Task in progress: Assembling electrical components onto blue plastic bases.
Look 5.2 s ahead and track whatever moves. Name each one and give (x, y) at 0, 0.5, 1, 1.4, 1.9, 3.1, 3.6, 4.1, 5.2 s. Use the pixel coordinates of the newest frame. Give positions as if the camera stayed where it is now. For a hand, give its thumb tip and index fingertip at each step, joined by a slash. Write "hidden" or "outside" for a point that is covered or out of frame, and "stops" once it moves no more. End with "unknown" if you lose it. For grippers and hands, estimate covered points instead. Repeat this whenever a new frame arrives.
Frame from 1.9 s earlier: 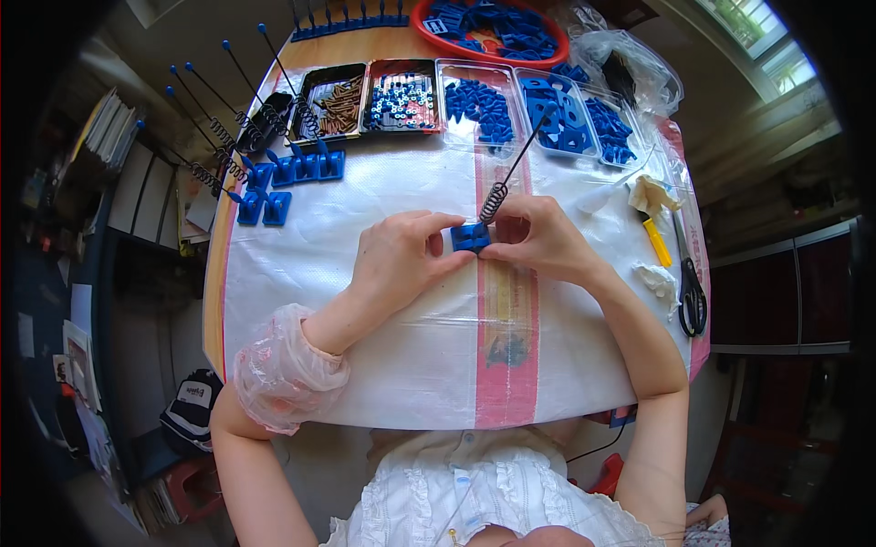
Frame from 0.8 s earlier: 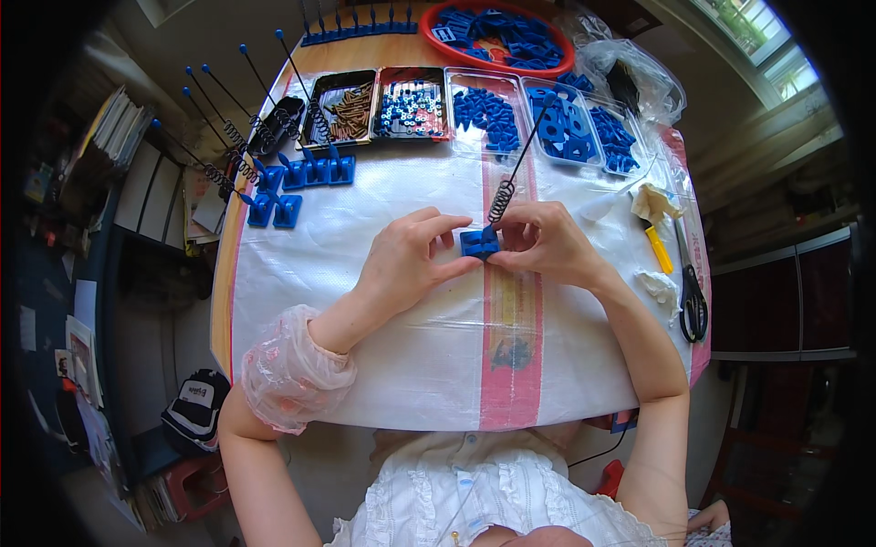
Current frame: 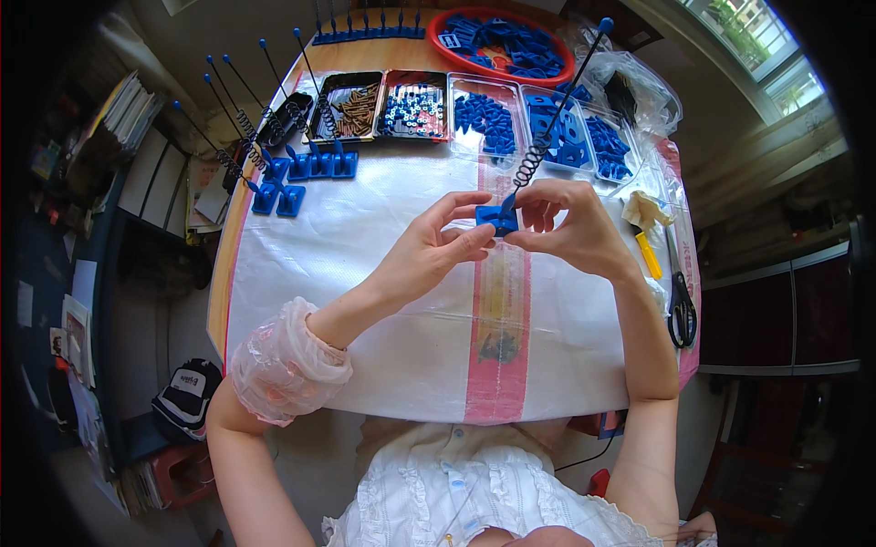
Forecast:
black coiled antenna with blue plastic base: (530, 164) (554, 150) (562, 144) (561, 143) (566, 155) (605, 270) (603, 274) (601, 276) (590, 280)
left hand: (491, 231)/(493, 198) (528, 234)/(526, 198) (531, 222)/(522, 201) (524, 222)/(524, 202) (519, 225)/(528, 201) (532, 285)/(533, 263) (531, 284)/(531, 261) (532, 287)/(535, 262) (528, 291)/(532, 279)
right hand: (514, 233)/(511, 209) (532, 236)/(529, 210) (534, 235)/(532, 209) (529, 236)/(528, 207) (541, 244)/(543, 196) (565, 281)/(567, 256) (565, 284)/(566, 266) (558, 287)/(561, 270) (545, 292)/(546, 280)

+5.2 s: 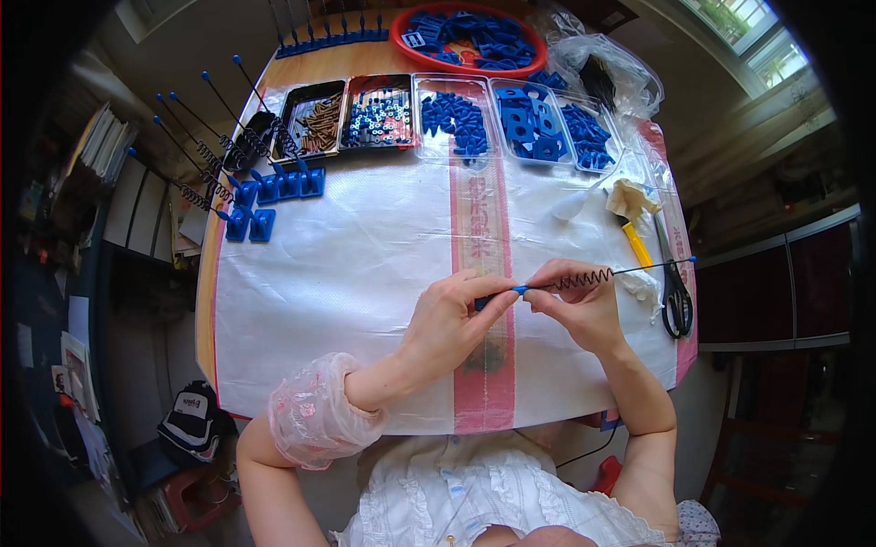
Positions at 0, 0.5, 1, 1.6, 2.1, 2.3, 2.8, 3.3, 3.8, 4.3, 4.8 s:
black coiled antenna with blue plastic base: (575, 282) (563, 280) (561, 284) (575, 288) (567, 299) (564, 302) (563, 302) (567, 317) (566, 310) stops
left hand: (510, 298)/(513, 285) (509, 300)/(508, 308) (510, 299)/(506, 317) (507, 293)/(505, 282) (502, 296)/(507, 280) (500, 299)/(504, 281) (501, 297)/(505, 278) (497, 306)/(512, 282) (505, 302)/(509, 283) stops

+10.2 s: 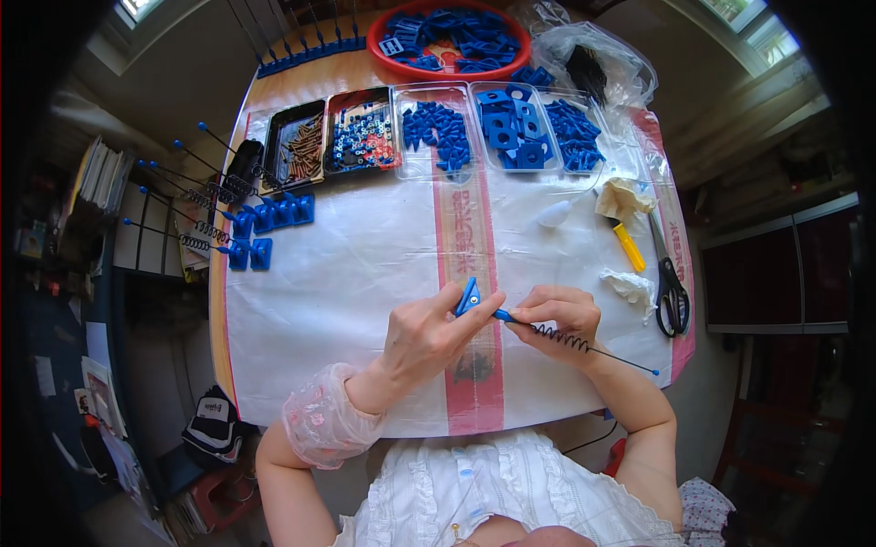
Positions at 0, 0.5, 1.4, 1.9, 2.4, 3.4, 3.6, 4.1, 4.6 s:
left hand: (484, 320)/(503, 293) (482, 320)/(499, 294) (484, 319)/(494, 295) (480, 314)/(491, 297) stops

